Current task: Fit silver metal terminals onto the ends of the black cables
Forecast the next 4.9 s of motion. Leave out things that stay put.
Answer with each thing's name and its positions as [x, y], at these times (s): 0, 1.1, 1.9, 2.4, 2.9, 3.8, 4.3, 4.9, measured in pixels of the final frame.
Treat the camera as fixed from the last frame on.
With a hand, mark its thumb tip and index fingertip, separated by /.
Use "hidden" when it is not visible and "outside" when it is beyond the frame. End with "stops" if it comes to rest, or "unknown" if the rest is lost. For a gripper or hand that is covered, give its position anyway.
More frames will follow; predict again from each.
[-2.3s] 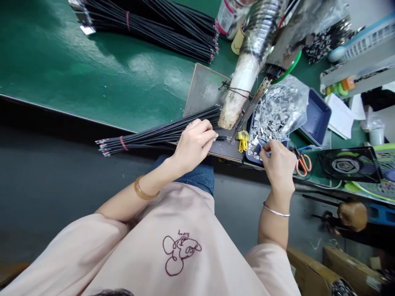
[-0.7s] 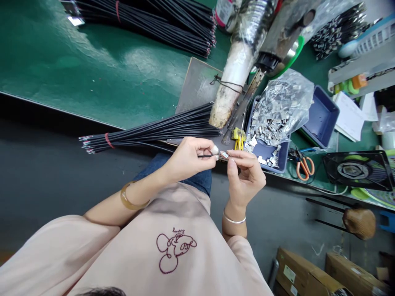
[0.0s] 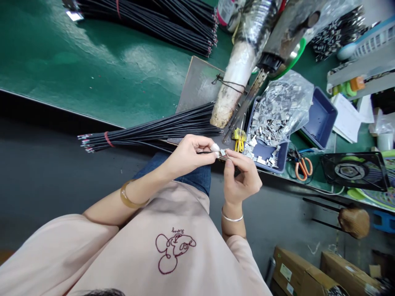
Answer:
single black cable: [201, 152] [201, 147] [200, 148] [200, 149] [202, 149] [203, 142] stops
silver metal terminal: [223, 153] [225, 145] [229, 150] [223, 150] [224, 150] [225, 141] stops
left hand: [218, 157]/[217, 159] [218, 148]/[217, 153] [219, 153]/[217, 157] [219, 153]/[215, 160] [216, 154]/[213, 159] [220, 145]/[216, 150] [219, 146]/[217, 151] [219, 146]/[218, 153]
right hand: [228, 161]/[228, 159] [225, 155]/[225, 157] [233, 153]/[234, 156] [228, 154]/[229, 156] [227, 154]/[228, 155] [224, 151]/[224, 153] [225, 151]/[224, 151] [224, 149]/[224, 149]

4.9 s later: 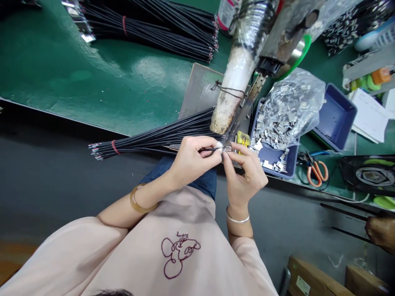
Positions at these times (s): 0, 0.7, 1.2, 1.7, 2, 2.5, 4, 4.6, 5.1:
single black cable: [203, 150] [203, 154] [200, 167] [199, 158] [198, 159] [199, 161] [202, 153] [199, 157] [200, 152]
silver metal terminal: [226, 149] [226, 154] [225, 167] [221, 158] [218, 160] [221, 160] [226, 153] [222, 158] [225, 150]
left hand: [220, 152]/[219, 159] [221, 158]/[222, 163] [220, 169]/[213, 179] [214, 164]/[220, 167] [212, 168]/[212, 174] [216, 168]/[219, 169] [220, 155]/[218, 163] [220, 161]/[215, 167] [222, 154]/[218, 159]
right hand: [226, 155]/[225, 156] [227, 160]/[227, 161] [230, 160]/[232, 163] [221, 165]/[223, 159] [219, 163]/[217, 164] [225, 163]/[225, 168] [227, 163]/[228, 166] [225, 165]/[224, 166] [227, 156]/[224, 157]

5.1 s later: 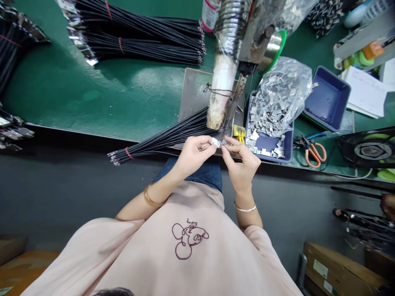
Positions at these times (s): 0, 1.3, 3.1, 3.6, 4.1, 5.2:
bundle of black cables with red band: [167, 137] [167, 137] [145, 171] [119, 180] [120, 138] [155, 125]
left hand: [220, 146]/[218, 151] [175, 168]/[171, 158] [151, 175]/[153, 173] [146, 165]/[138, 176] [153, 106]/[150, 106] [196, 141]/[202, 135]
right hand: [225, 148]/[223, 149] [203, 171]/[207, 158] unknown

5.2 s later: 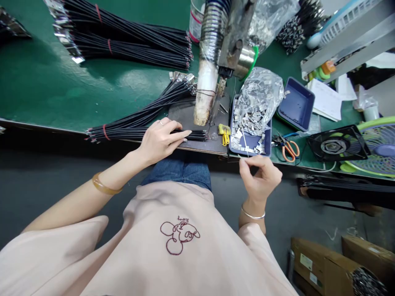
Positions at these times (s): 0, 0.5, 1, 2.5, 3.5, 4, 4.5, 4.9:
left hand: [184, 138]/[190, 133] [184, 142]/[189, 141] [197, 151]/[202, 151] [204, 149]/[207, 151] [204, 149]/[201, 154] [206, 149]/[204, 149] [207, 145]/[206, 149] [207, 147]/[208, 147]
right hand: [240, 159]/[241, 163] [240, 137]/[241, 139] [251, 139]/[251, 142] [211, 149]/[207, 148] [209, 150]/[207, 149] [215, 152]/[214, 152] [211, 154]/[209, 154] [213, 150]/[211, 150]

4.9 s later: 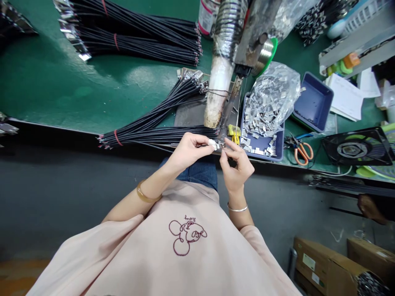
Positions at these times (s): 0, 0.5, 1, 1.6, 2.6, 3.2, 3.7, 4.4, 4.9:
single black cable: [199, 146] [199, 141] [199, 143] [200, 153] [170, 144] [197, 158] [195, 155] [197, 148] [199, 146]
silver metal terminal: [220, 146] [219, 139] [219, 141] [221, 153] [190, 136] [222, 154] [219, 153] [220, 144] [220, 140]
left hand: [217, 150]/[218, 150] [216, 143]/[217, 144] [216, 144]/[216, 145] [214, 156]/[216, 159] [191, 141]/[189, 141] [214, 158]/[217, 159] [212, 154]/[214, 156] [215, 145]/[213, 151] [214, 143]/[214, 149]
right hand: [223, 153]/[221, 153] [222, 147]/[220, 149] [221, 147]/[220, 148] [260, 148]/[255, 147] [229, 151]/[236, 162] [233, 143]/[232, 152] [224, 147]/[222, 158] [232, 152]/[233, 149] [223, 147]/[221, 149]

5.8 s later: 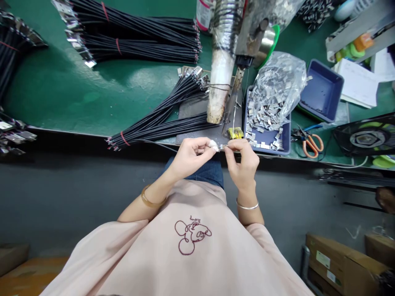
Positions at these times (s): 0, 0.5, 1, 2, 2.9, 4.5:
single black cable: [199, 150] [202, 149] [201, 149] [202, 141] [202, 143] [208, 155]
silver metal terminal: [223, 147] [223, 143] [223, 143] [222, 137] [226, 141] [224, 158]
thin metal pick: hidden hidden hidden hidden [277, 150] [265, 136]
left hand: [219, 149]/[216, 155] [216, 147]/[218, 150] [219, 146]/[219, 149] [222, 140]/[219, 144] [226, 144]/[222, 148] [225, 159]/[213, 163]
right hand: [226, 148]/[226, 150] [226, 150]/[225, 148] [236, 144]/[235, 144] [226, 146]/[226, 149] [266, 167]/[267, 167] [253, 130]/[249, 132]

